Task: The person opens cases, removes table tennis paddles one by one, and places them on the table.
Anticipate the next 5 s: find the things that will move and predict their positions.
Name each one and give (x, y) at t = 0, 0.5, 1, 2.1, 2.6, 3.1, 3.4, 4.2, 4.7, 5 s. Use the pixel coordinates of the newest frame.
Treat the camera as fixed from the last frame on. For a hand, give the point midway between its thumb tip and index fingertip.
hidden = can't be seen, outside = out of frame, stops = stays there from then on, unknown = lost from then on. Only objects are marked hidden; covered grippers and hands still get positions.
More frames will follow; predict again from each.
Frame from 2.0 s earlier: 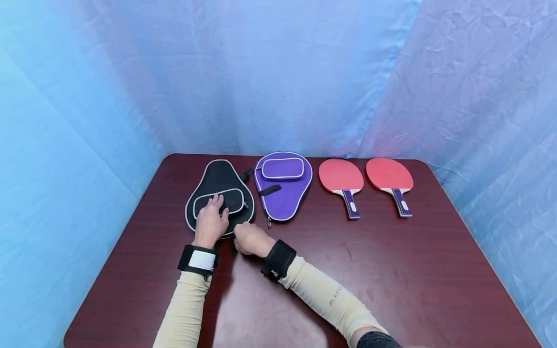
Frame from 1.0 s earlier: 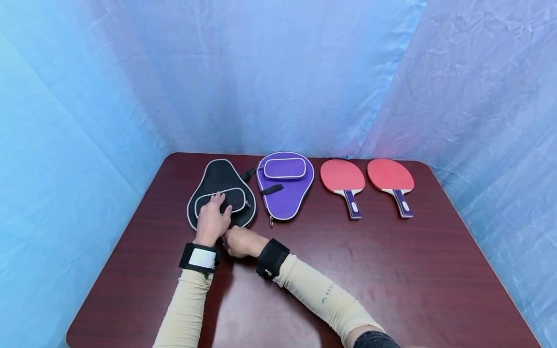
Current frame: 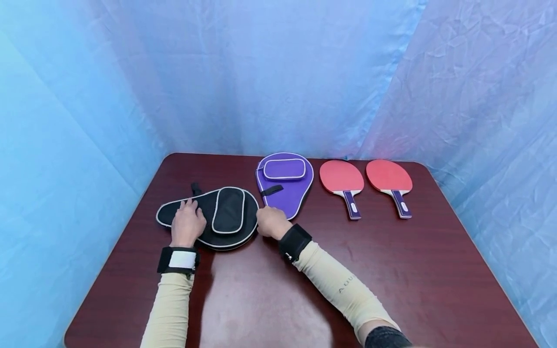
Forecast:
black paddle case: (213, 217) (213, 216) (213, 217) (213, 216) (212, 217) (207, 211) (205, 204) stops
left hand: (201, 204) (202, 210) (202, 210) (201, 210) (198, 210) (195, 211) (200, 213) stops
right hand: (264, 224) (264, 228) (256, 247) (227, 263) (229, 260) (241, 240) (241, 218) (226, 230) (206, 243) (206, 242)

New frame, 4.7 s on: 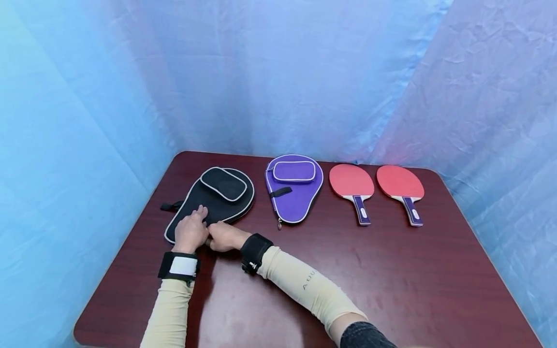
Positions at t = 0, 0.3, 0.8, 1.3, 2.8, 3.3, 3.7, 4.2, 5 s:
black paddle case: (214, 202) (214, 202) (217, 201) (223, 199) (233, 198) stops
left hand: (208, 215) (208, 213) (212, 210) (232, 208) (257, 213) (257, 212) (256, 212) (253, 209) (235, 202)
right hand: (214, 242) (213, 241) (223, 238) (248, 226) (252, 255) (245, 256) (255, 248) (267, 210) (254, 200)

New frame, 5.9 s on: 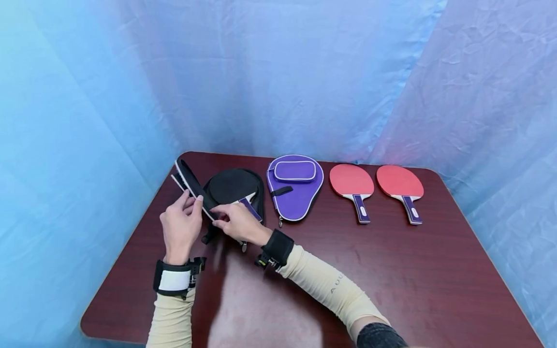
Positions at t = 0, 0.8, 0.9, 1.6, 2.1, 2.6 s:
right hand: (213, 216) (231, 216) (241, 214) (245, 212) stops

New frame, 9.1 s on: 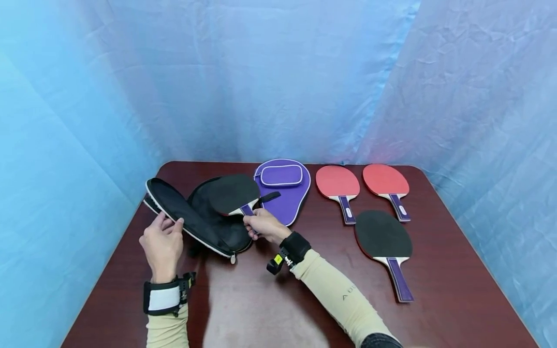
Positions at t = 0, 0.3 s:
black table tennis paddle: (237, 198) (253, 197)
right hand: (247, 223) (262, 223)

